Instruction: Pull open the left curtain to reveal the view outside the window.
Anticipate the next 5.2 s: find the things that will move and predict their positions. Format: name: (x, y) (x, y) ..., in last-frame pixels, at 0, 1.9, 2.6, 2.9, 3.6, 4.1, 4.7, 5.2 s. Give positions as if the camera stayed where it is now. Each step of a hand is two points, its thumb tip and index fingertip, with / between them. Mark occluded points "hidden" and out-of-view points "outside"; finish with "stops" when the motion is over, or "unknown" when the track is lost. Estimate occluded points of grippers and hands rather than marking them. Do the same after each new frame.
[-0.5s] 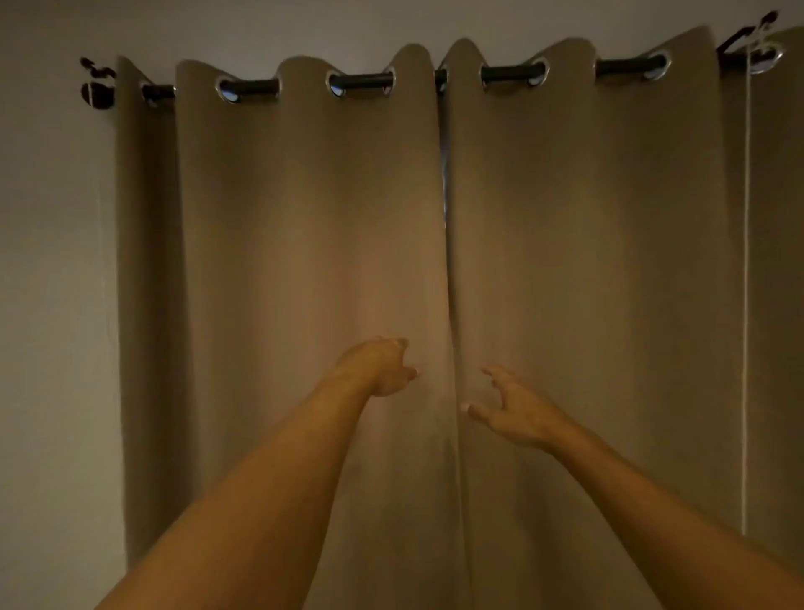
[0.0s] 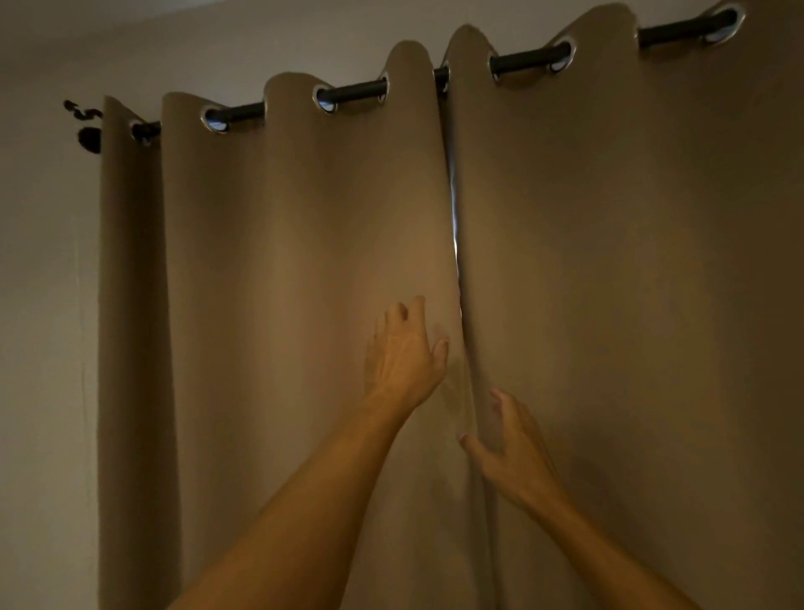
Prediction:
tan grommet curtain panel: (283, 333) (296, 297) (233, 276) (219, 274) (180, 270) (144, 273) (152, 295) (186, 326)
left hand: (445, 335)/(418, 298) (392, 271)/(399, 238) (264, 287)/(259, 249) (216, 285)/(210, 244) (128, 287)/(127, 252) (60, 290)/(65, 257) (78, 295)/(79, 272) (140, 289)/(116, 264)
right hand: (457, 434)/(491, 388) (387, 363)/(386, 335) (267, 370)/(258, 338) (223, 369)/(209, 341) (144, 362)/(128, 342) (74, 362)/(66, 339) (77, 383)/(79, 363) (205, 364)/(210, 348)

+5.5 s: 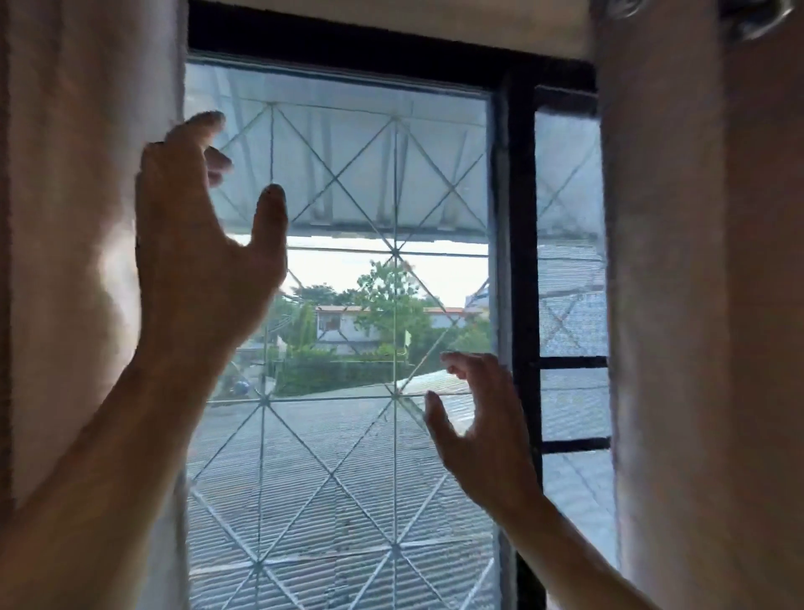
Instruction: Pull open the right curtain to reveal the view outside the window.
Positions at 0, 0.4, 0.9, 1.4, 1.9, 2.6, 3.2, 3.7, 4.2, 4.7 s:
tan grommet curtain panel: (706, 314) (706, 314) (706, 314) outside outside outside outside outside outside outside
left hand: (272, 191)/(219, 130) (553, 228)/(511, 185) (718, 245)/(655, 194) (729, 238)/(664, 176) (737, 250)/(715, 170) outside outside outside outside outside
right hand: (431, 394)/(441, 361) (687, 385)/(724, 343) (674, 386)/(748, 330) (667, 362)/(728, 320) (745, 361)/(771, 323) outside outside outside outside outside

